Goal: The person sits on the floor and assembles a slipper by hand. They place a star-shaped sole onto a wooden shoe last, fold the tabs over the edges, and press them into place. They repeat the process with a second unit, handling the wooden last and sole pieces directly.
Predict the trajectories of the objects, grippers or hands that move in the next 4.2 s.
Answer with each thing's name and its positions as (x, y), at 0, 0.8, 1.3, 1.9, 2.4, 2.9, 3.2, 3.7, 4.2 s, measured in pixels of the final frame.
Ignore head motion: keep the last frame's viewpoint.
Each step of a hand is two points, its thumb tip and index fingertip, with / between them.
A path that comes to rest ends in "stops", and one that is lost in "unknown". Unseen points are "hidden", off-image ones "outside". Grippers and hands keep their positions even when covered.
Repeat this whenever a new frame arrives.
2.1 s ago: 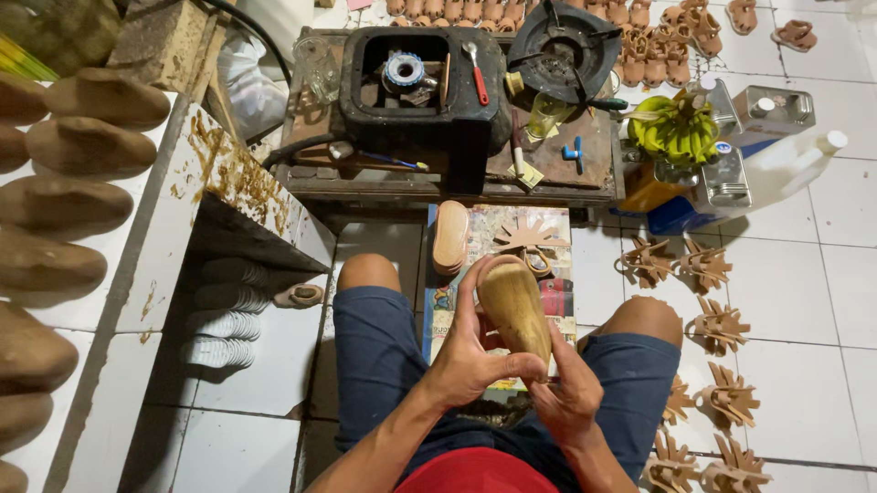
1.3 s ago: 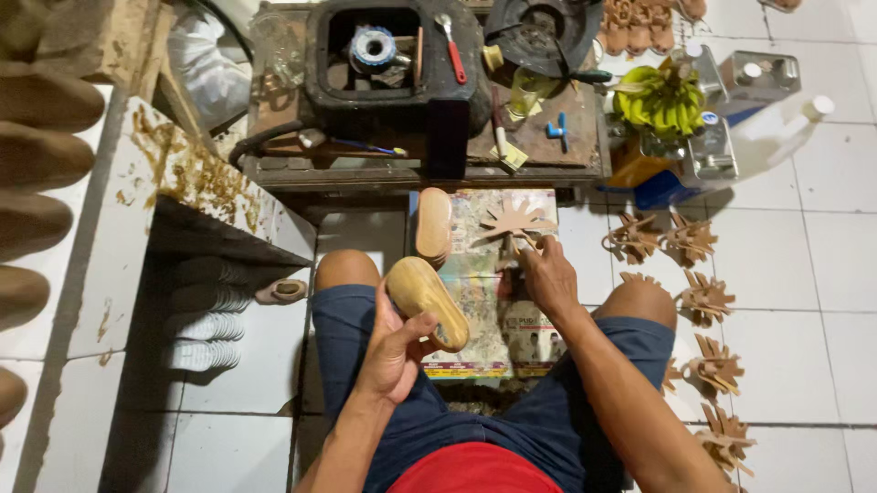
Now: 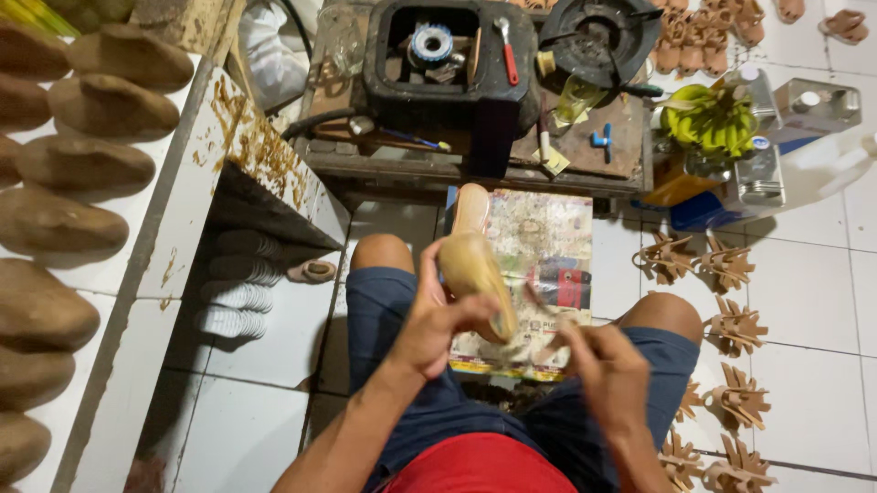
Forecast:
wooden shoe last: (476, 283) (499, 321) (516, 394) (497, 492) outside outside stops
tan star-shaped slipper upper: (537, 333) (505, 290) (521, 348) (507, 436) (496, 459) stops
left hand: (494, 305)/(458, 237) (512, 344)/(509, 309) (526, 414)/(520, 335) outside/(522, 434) outside/(499, 443) (493, 486)/(491, 445) (484, 484)/(485, 445) outside/(486, 438) (488, 491)/(488, 445)
right hand: (569, 337)/(569, 340) (502, 357)/(523, 357) (536, 367)/(534, 362) (521, 467)/(513, 447) outside/(497, 473) outside/(505, 480) (508, 491)/(494, 461) outside/(500, 469) outside/(497, 460)

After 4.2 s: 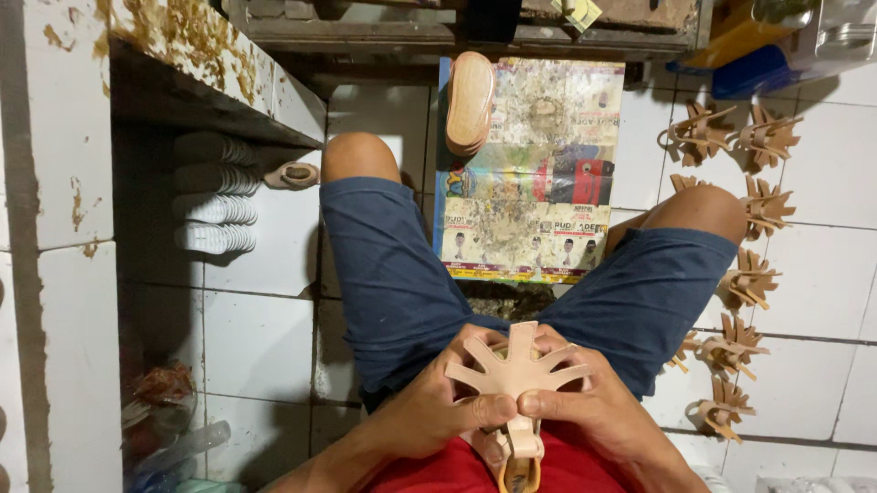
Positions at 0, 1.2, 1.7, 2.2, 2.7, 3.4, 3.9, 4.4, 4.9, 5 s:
wooden shoe last: (517, 422) (520, 422) (517, 426) (476, 428) (473, 430) (457, 447) (503, 412) (543, 419) (552, 419) (537, 416)
tan star-shaped slipper upper: (518, 379) (523, 381) (516, 383) (466, 393) (461, 395) (452, 422) (506, 377) (558, 387) (572, 380) (563, 372)
left hand: (508, 406)/(506, 353) (515, 406)/(513, 358) (506, 408)/(506, 362) (459, 413)/(456, 353) (441, 414)/(445, 358) (439, 454)/(452, 384) (486, 407)/(487, 353) (531, 413)/(530, 353) (508, 370)/(520, 371) (498, 363)/(510, 362)
right hand: (529, 402)/(516, 365) (534, 404)/(504, 351) (537, 405)/(506, 337) (510, 399)/(496, 388) (512, 399)/(484, 388) (488, 427)/(476, 407) (551, 408)/(523, 312) (577, 410)/(559, 350) (598, 402)/(572, 352) (579, 390)/(554, 348)

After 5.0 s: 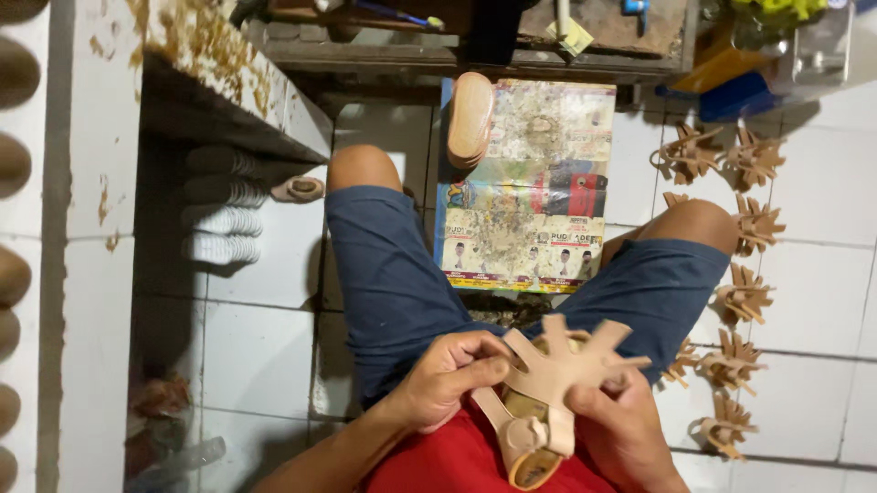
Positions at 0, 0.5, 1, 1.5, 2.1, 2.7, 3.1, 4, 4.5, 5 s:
wooden shoe last: (537, 418) (535, 422) (553, 446) (565, 446) (510, 428) (520, 445) (516, 439) (515, 469) (490, 438) (484, 441)
tan star-shaped slipper upper: (562, 374) (554, 383) (584, 423) (557, 441) (524, 413) (530, 427) (525, 421) (529, 474) (499, 419) (482, 424)
left hand: (499, 365)/(511, 365) (494, 376)/(508, 369) (529, 401)/(533, 401) (524, 407)/(559, 318) (523, 412)/(517, 373) (524, 433)/(515, 376) (520, 429)/(515, 384) outside/(519, 451) (481, 416)/(485, 373) (464, 419)/(472, 383)
right hand: (578, 390)/(553, 352) (576, 399)/(539, 355) (622, 439)/(581, 383) (590, 468)/(572, 362) (563, 369)/(566, 359) (533, 367)/(542, 374) (547, 401)/(542, 368) (551, 474)/(549, 456) (570, 408)/(523, 362) (510, 387)/(506, 398)

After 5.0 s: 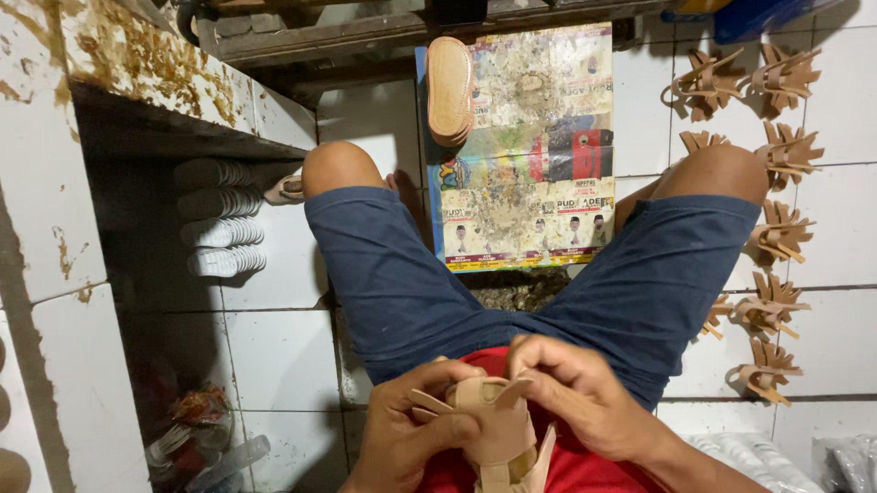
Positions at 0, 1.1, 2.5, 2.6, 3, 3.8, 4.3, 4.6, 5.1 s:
wooden shoe last: (499, 445) (516, 443) (552, 455) (554, 443) (539, 443) (520, 413) (511, 274) (521, 279) (535, 257)
tan star-shaped slipper upper: (496, 425) (522, 424) (549, 460) (551, 450) (534, 438) (515, 392) (474, 253) (486, 258) (501, 240)
left hand: (474, 425)/(481, 383) (507, 427)/(504, 375) (526, 421)/(610, 367) (526, 411)/(569, 325) (510, 408)/(507, 407) (526, 430)/(528, 381) (481, 263)/(496, 246) (495, 279)/(505, 250) (542, 313)/(528, 241)
right hand: (523, 380)/(520, 391) (548, 363)/(549, 377) (592, 463)/(602, 294) (588, 450)/(606, 290) (562, 452)/(585, 285) (537, 402)/(566, 272) (530, 329)/(553, 269) (542, 330)/(571, 279) (558, 303)/(587, 253)

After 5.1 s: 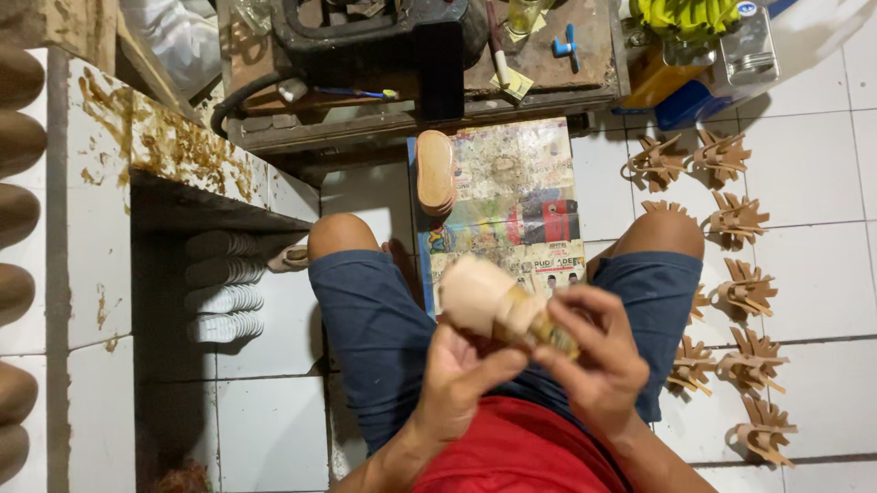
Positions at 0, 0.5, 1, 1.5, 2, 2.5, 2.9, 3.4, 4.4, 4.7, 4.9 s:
wooden shoe last: (510, 310) (523, 245) (393, 301) (401, 313) (399, 313) (415, 321) (425, 340) (418, 344) (438, 275) (446, 279) (446, 297)
tan star-shaped slipper upper: (481, 296) (530, 235) (395, 303) (406, 318) (403, 319) (412, 322) (417, 341) (418, 354) (426, 257) (439, 252) (445, 267)
left hand: (518, 358)/(503, 296) (531, 295)/(500, 281) (406, 313)/(396, 297) (402, 311)/(397, 308) (403, 317)/(401, 307) (412, 353)/(396, 315) (418, 375)/(402, 365) (416, 374)/(401, 368) (378, 326)/(421, 306) (393, 325)/(443, 306) (407, 328)/(452, 316)
right hand: (534, 351)/(553, 304) (562, 288)/(548, 271) (408, 299)/(396, 284) (404, 285)/(403, 283) (402, 305)/(412, 296) (413, 338)/(408, 277) (418, 368)/(418, 321) (405, 327)/(407, 319) (410, 234)/(408, 252) (424, 239)/(431, 254) (424, 256)/(436, 256)

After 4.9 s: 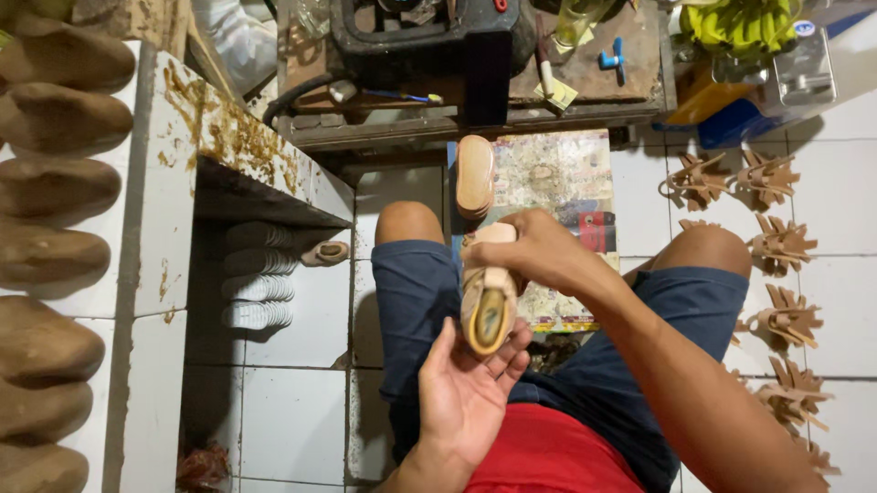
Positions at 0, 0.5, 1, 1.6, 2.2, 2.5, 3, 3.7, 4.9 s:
wooden shoe last: (488, 297) (492, 310) (435, 291) (434, 294) (438, 305) (443, 305) (426, 285) (448, 236) (421, 257)
tan star-shaped slipper upper: (488, 267) (493, 283) (432, 302) (433, 303) (436, 300) (443, 310) (425, 283) (443, 214) (419, 248)
left hand: (446, 325)/(492, 317) (450, 328)/(455, 324) (435, 315)/(416, 312) (433, 315)/(419, 307) (433, 336)/(433, 301) (435, 334)/(428, 283) (434, 318)/(398, 301) (439, 276)/(430, 227) (399, 227)/(419, 214)
right hand: (470, 255)/(479, 256) (480, 291)/(478, 255) (441, 285)/(427, 261) (429, 280)/(424, 269) (464, 331)/(441, 311) (439, 295)/(429, 273) (436, 295)/(429, 229) (469, 262)/(452, 239) (439, 214)/(418, 201)

